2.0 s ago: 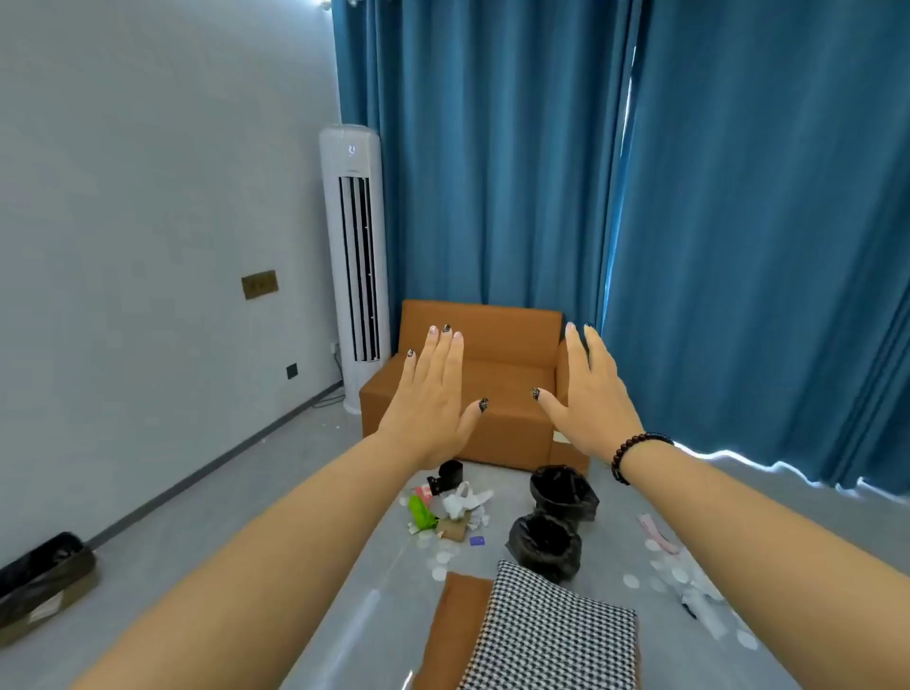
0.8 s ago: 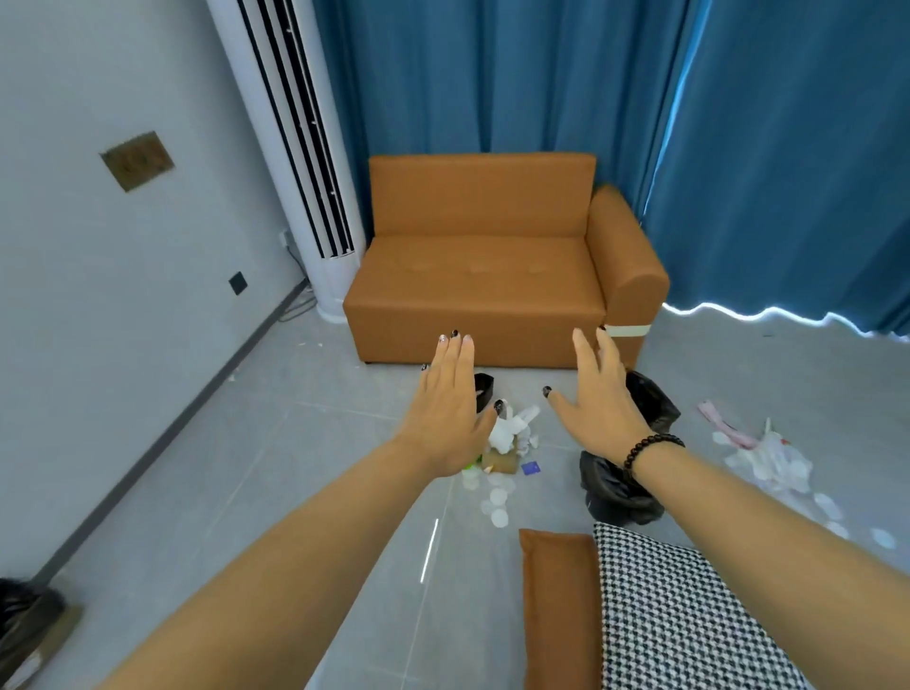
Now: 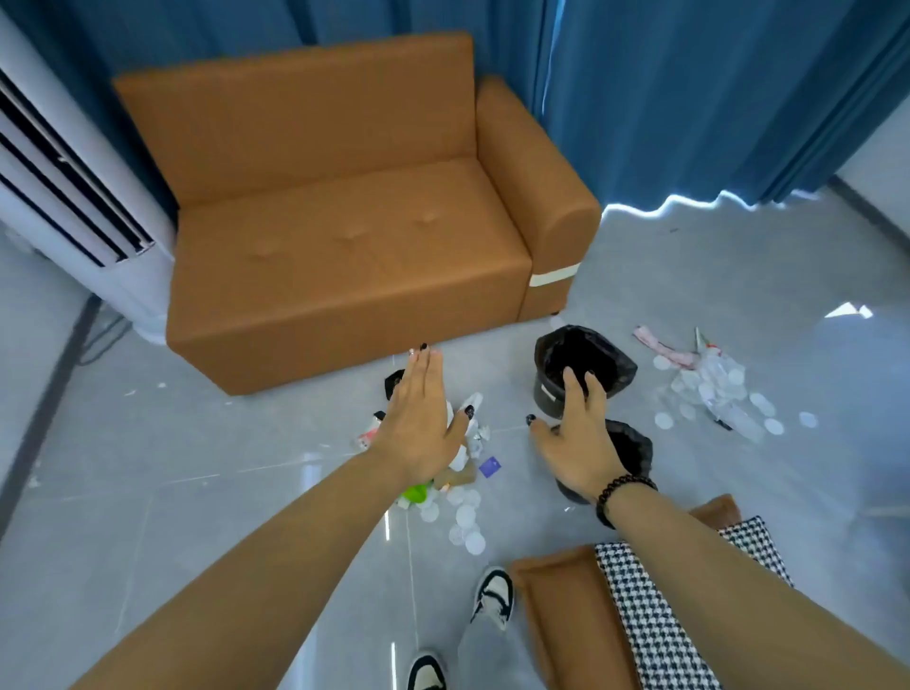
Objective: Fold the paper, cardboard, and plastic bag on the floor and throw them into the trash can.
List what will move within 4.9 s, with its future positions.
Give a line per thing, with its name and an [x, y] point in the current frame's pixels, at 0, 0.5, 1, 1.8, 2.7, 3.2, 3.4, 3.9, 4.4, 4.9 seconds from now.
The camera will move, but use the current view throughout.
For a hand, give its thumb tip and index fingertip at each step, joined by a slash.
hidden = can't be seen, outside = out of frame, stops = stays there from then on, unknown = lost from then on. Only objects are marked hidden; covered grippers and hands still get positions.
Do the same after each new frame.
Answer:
black trash can with black liner: [620, 455] [620, 455] [620, 455] [568, 453] [537, 392] stops
left hand: [465, 401]/[431, 346] [510, 366]/[485, 334] [515, 409]/[503, 384] [494, 423]/[484, 401] [448, 406]/[433, 390] [435, 399]/[418, 385] [447, 399]/[428, 388] [472, 434]/[449, 428] [469, 467]/[439, 454] [463, 459]/[440, 448]
right hand: [531, 418]/[567, 369] [554, 388]/[577, 364] [552, 433]/[573, 429] [521, 469]/[526, 437] [491, 410]/[484, 384] [461, 398]/[463, 390] [466, 403]/[469, 399] [493, 420]/[493, 418] [470, 445]/[470, 445] [457, 444]/[458, 442]

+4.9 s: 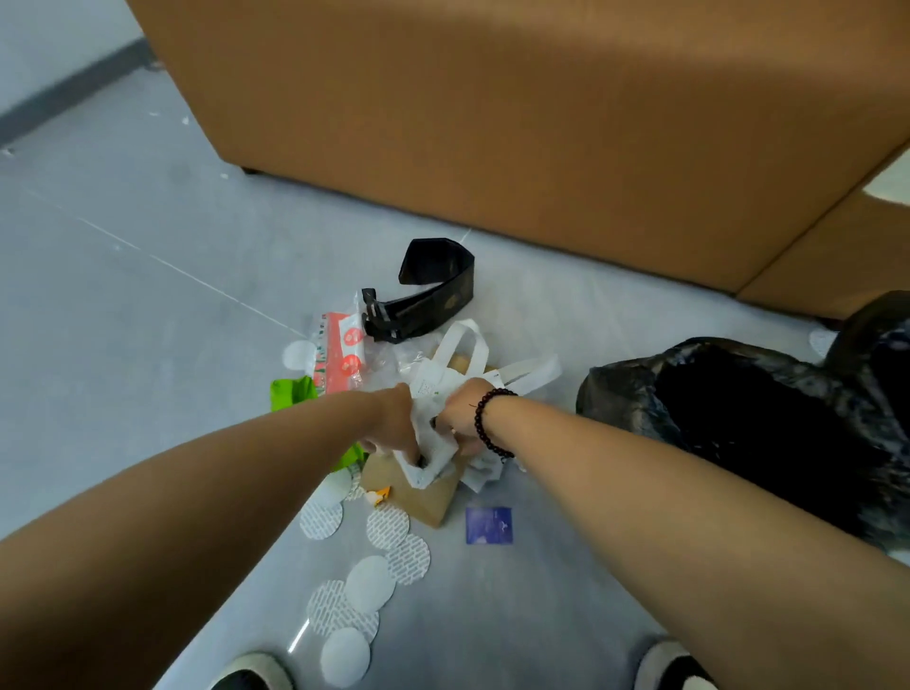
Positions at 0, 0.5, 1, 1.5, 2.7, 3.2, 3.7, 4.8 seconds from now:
white bag with handles: [441, 398] [464, 362] [561, 242] [676, 436] [555, 456] [577, 452] [530, 435] [552, 426]
left hand: [426, 463]/[407, 407] [466, 443]/[456, 378] [658, 344]/[477, 118] unknown
right hand: [434, 423]/[441, 420] [480, 381]/[485, 373] [685, 277]/[637, 307] unknown

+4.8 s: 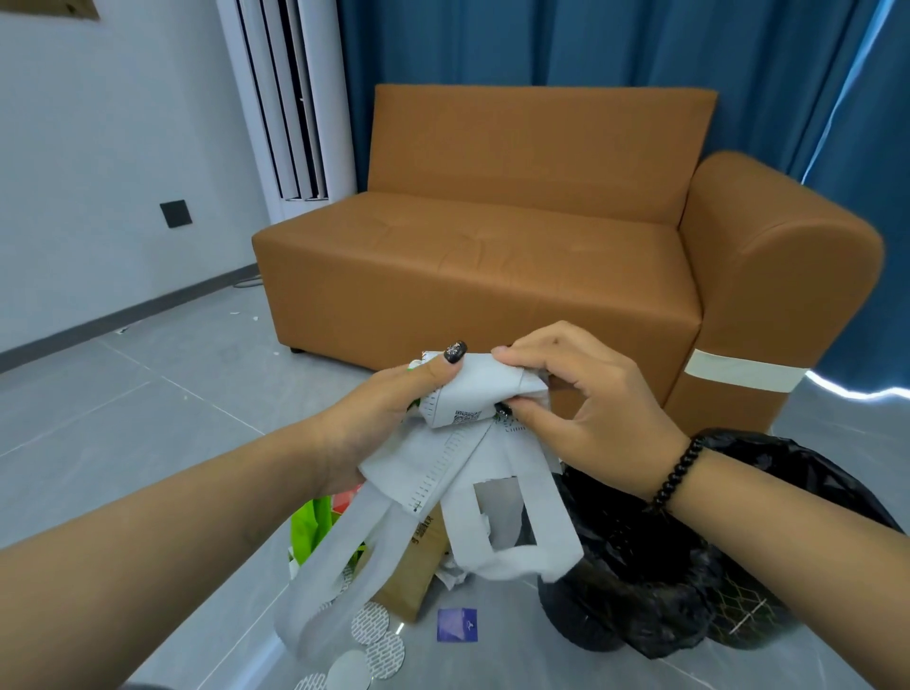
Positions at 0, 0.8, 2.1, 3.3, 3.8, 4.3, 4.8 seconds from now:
black trash can with black liner: [630, 566] [630, 566] [630, 566] [625, 541] [622, 560] [617, 557] [622, 578]
white bag with handles: [466, 427] [472, 429] [469, 380] [618, 490] [606, 522] [596, 549] [625, 566]
left hand: [462, 362]/[493, 391] [457, 365]/[497, 404] [450, 365]/[445, 357] [571, 504]/[549, 505] [572, 551]/[572, 541] [564, 528]/[543, 529] [495, 554]/[482, 555]
right hand: [509, 395]/[493, 351] [499, 414]/[487, 364] [497, 401]/[497, 362] [630, 485]/[619, 464] [601, 546]/[578, 515] [592, 569]/[585, 513] [590, 503]/[579, 495]

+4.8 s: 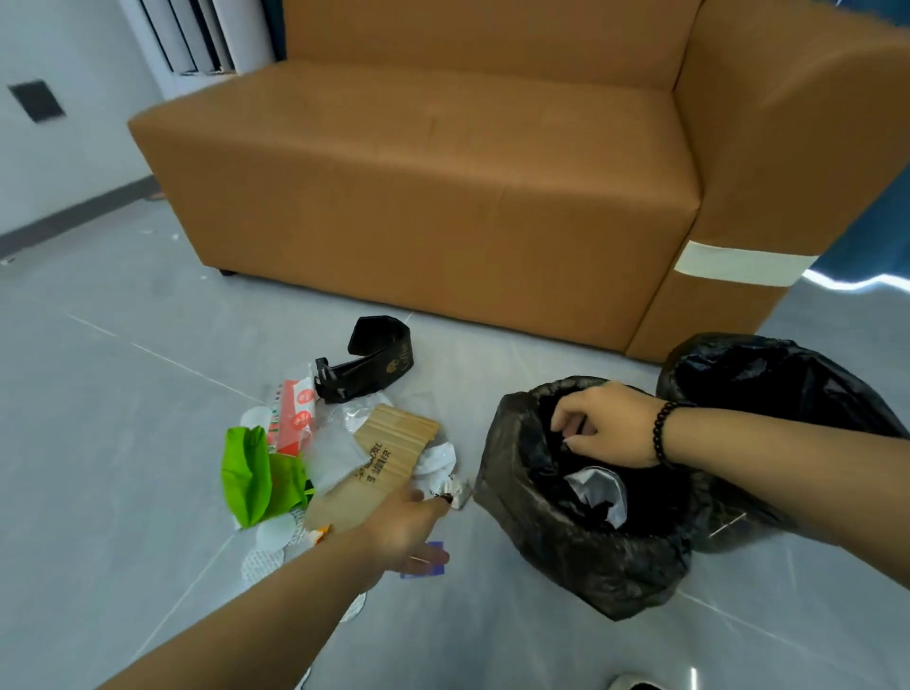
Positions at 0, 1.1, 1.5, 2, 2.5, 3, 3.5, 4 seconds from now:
brown cardboard piece: [373, 467] [363, 459] [396, 432] [473, 316] [411, 449] [433, 529] [411, 528] [444, 566]
left hand: [450, 501]/[437, 500] [399, 537]/[363, 479] [356, 428]/[338, 437] [300, 393]/[244, 364] [281, 371]/[235, 360] [336, 310]/[315, 352] [397, 353]/[391, 360] [363, 393]/[393, 437]
right hand: [562, 436]/[550, 426] [449, 454]/[440, 455] [495, 406]/[486, 396] [659, 340]/[675, 327] [555, 339]/[561, 263] [511, 416]/[475, 358] [504, 396]/[472, 284] [512, 366]/[462, 335]

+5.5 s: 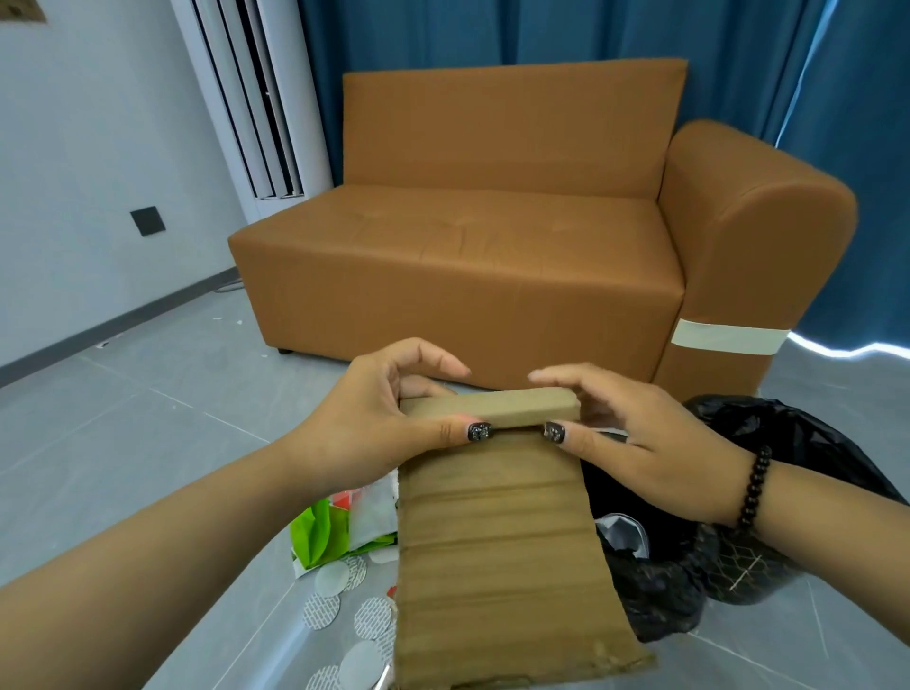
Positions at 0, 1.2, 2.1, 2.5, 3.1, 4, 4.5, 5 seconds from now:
brown cardboard piece: [500, 526] [514, 475] [514, 453] [515, 445] [502, 411] [625, 512] [606, 529] [591, 532]
left hand: [481, 434]/[464, 378] [487, 417]/[495, 442] [491, 436]/[500, 408] [498, 451]/[502, 403] [485, 429]/[499, 389] [469, 469]/[477, 463] [461, 475]/[460, 465] [429, 470]/[437, 467]
right hand: [549, 421]/[523, 377] [553, 419]/[532, 372] [543, 424]/[528, 383] [558, 409]/[531, 412] [566, 384]/[533, 349] [620, 495]/[635, 482] [604, 541]/[615, 533] [565, 464]/[559, 468]

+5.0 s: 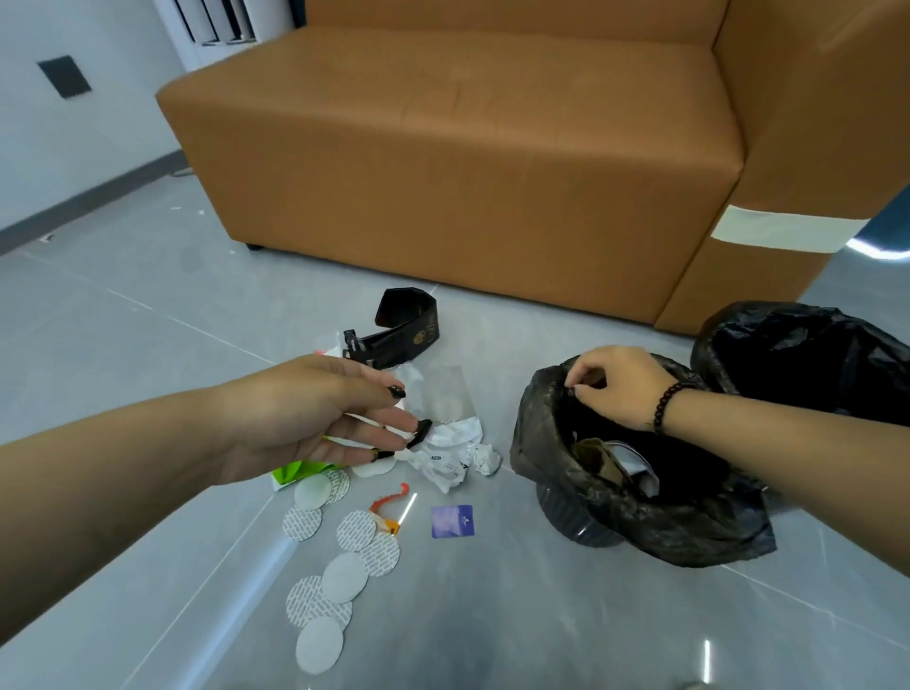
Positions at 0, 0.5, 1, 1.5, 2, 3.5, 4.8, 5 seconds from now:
white plastic wrapper: [442, 452] [442, 452] [442, 439] [404, 371] [414, 424] [454, 493] [427, 445] [435, 439]
left hand: [396, 399]/[409, 393] [367, 446]/[376, 439] [325, 446]/[333, 434] [331, 368]/[341, 374] [391, 383]/[389, 365] [466, 434]/[455, 409] [423, 477]/[416, 369] [445, 483]/[433, 358]
right hand: [574, 385]/[566, 388] [458, 483]/[454, 467] [442, 497]/[440, 467] [442, 432]/[406, 386] [543, 565]/[479, 505] [520, 402]/[503, 432] [519, 452]/[495, 371] [520, 418]/[493, 370]

